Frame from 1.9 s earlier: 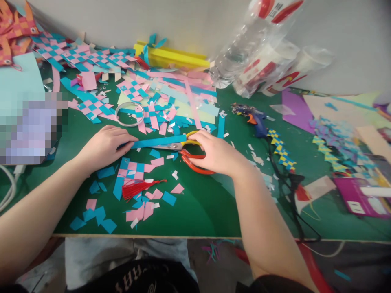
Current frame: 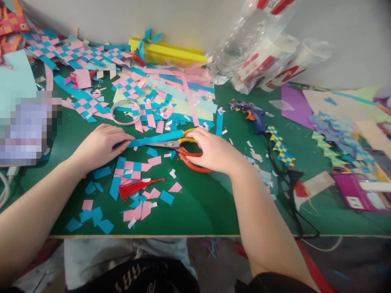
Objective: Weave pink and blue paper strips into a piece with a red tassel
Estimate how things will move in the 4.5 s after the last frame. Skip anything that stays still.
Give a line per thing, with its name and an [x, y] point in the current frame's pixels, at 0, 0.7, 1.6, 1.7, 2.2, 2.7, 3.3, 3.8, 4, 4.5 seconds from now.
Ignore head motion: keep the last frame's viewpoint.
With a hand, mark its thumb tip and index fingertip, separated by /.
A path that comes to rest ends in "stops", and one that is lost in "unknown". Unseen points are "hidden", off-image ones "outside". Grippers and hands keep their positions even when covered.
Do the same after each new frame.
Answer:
blue paper strip: [156, 138] [155, 140] [157, 142] [157, 142] [156, 141] [157, 141] [160, 140] [163, 140] stops

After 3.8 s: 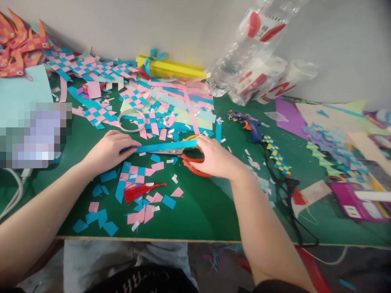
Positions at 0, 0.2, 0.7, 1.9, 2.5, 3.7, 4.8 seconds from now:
scissors with red and yellow handles: [183, 151] [182, 151] [181, 153] [181, 154] [179, 153] [176, 153] [175, 153]
right hand: [186, 160]/[189, 152] [186, 160]/[187, 150] [185, 161]/[183, 148] [187, 161]/[183, 151] [183, 161]/[183, 152] [182, 164]/[181, 151] [181, 162]/[179, 153]

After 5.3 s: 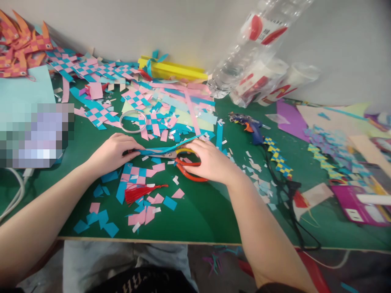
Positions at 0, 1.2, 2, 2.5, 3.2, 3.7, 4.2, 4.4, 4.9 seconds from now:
scissors with red and yellow handles: [175, 155] [171, 155] [171, 155] [167, 157] [165, 158] [177, 147] [201, 124] [201, 126] [196, 128]
blue paper strip: [171, 148] [170, 146] [170, 146] [168, 147] [166, 146] [156, 131] [152, 120] [151, 123] [157, 131]
left hand: [141, 152]/[144, 152] [142, 153]/[141, 155] [141, 153]/[140, 155] [141, 151]/[140, 154] [140, 149]/[139, 152] [121, 128]/[121, 132] [117, 126]/[117, 129] [119, 129]/[119, 128] [126, 133]/[126, 131]
right hand: [182, 164]/[181, 154] [178, 165]/[177, 152] [177, 165]/[176, 152] [174, 165]/[172, 153] [173, 165]/[171, 156] [185, 158]/[183, 145] [202, 139]/[209, 127] [203, 138]/[209, 127] [185, 147]/[188, 123]

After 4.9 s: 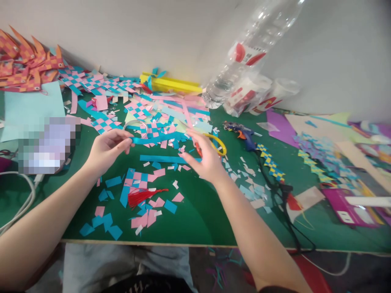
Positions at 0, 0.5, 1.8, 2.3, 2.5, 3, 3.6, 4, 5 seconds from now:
blue paper strip: [159, 139] [157, 151] [175, 131] [189, 122] [175, 128] [163, 105] stops
blue paper strip: [172, 160] [172, 160] [172, 160] [171, 160] [170, 158] [170, 155] [167, 149] [168, 148] [130, 129]
left hand: [131, 141]/[131, 139] [132, 148]/[132, 148] [143, 160]/[144, 159] [139, 156]/[140, 158] [139, 154]/[139, 156] [138, 153]/[139, 156] [142, 157]/[143, 156] [150, 166]/[149, 165] [134, 142]/[134, 152]
right hand: [185, 153]/[187, 132] [169, 164]/[174, 135] [185, 147]/[184, 149] [196, 140]/[192, 140] [180, 139]/[176, 138] [170, 134]/[167, 122] [168, 160]/[164, 149] [165, 164]/[161, 154] [206, 142]/[206, 139]

